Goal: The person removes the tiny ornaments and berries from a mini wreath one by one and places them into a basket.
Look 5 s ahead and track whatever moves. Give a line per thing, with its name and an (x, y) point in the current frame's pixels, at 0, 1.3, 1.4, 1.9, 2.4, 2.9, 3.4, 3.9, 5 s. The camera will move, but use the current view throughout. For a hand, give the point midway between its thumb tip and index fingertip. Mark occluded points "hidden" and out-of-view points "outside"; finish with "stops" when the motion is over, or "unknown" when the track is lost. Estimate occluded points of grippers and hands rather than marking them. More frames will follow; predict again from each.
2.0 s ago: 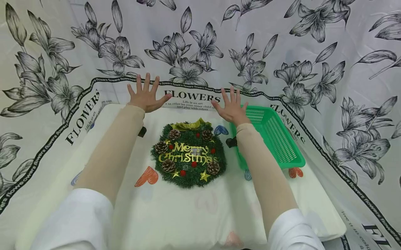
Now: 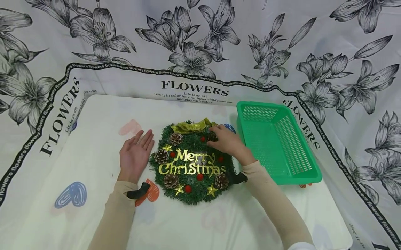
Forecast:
small pine cone: (212, 136) (217, 136) (217, 135) (220, 130) (228, 124) (238, 118) (246, 115) (251, 113) (260, 113)
right hand: (203, 137) (208, 137) (209, 136) (212, 131) (221, 125) (231, 119) (238, 116) (243, 114) (253, 113)

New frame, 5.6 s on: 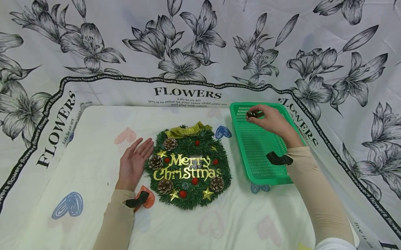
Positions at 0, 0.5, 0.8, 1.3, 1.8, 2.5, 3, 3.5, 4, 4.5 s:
small pine cone: (253, 115) (253, 117) (253, 118) (251, 120) (249, 122) (248, 125) (248, 127) stops
right hand: (245, 114) (245, 116) (244, 118) (242, 120) (241, 122) (240, 125) (239, 127) (239, 128) stops

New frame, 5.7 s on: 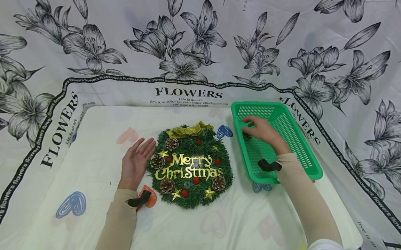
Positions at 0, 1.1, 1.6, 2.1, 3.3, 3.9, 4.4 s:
right hand: (238, 125) (222, 134) (216, 144) (211, 151) (207, 162) (209, 164) (211, 164)

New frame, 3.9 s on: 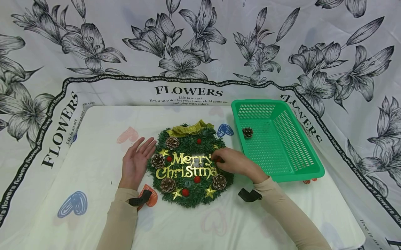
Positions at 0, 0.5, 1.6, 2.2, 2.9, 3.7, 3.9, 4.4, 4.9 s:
red berry: (217, 159) (217, 159) (216, 159) (217, 156) (218, 152) (220, 148) (220, 146) (221, 142) (226, 137)
right hand: (209, 162) (212, 163) (212, 162) (210, 158) (211, 155) (212, 152) (211, 150) (212, 146) (218, 141)

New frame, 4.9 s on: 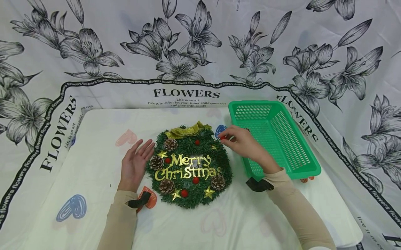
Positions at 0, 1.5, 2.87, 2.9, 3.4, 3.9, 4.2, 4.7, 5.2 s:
red berry: (223, 138) (244, 125) (255, 119) (256, 119) (256, 121) (257, 123) (257, 125) (259, 140) (261, 155)
right hand: (216, 141) (236, 127) (248, 121) (248, 121) (251, 122) (250, 124) stops

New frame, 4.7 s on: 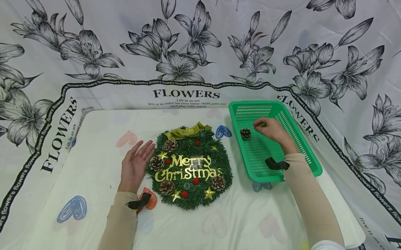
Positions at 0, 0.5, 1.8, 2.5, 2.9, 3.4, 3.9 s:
red berry: (259, 141) (261, 156) stops
right hand: (251, 126) (250, 125) (229, 137) (222, 148) (219, 155) (216, 169) (215, 173)

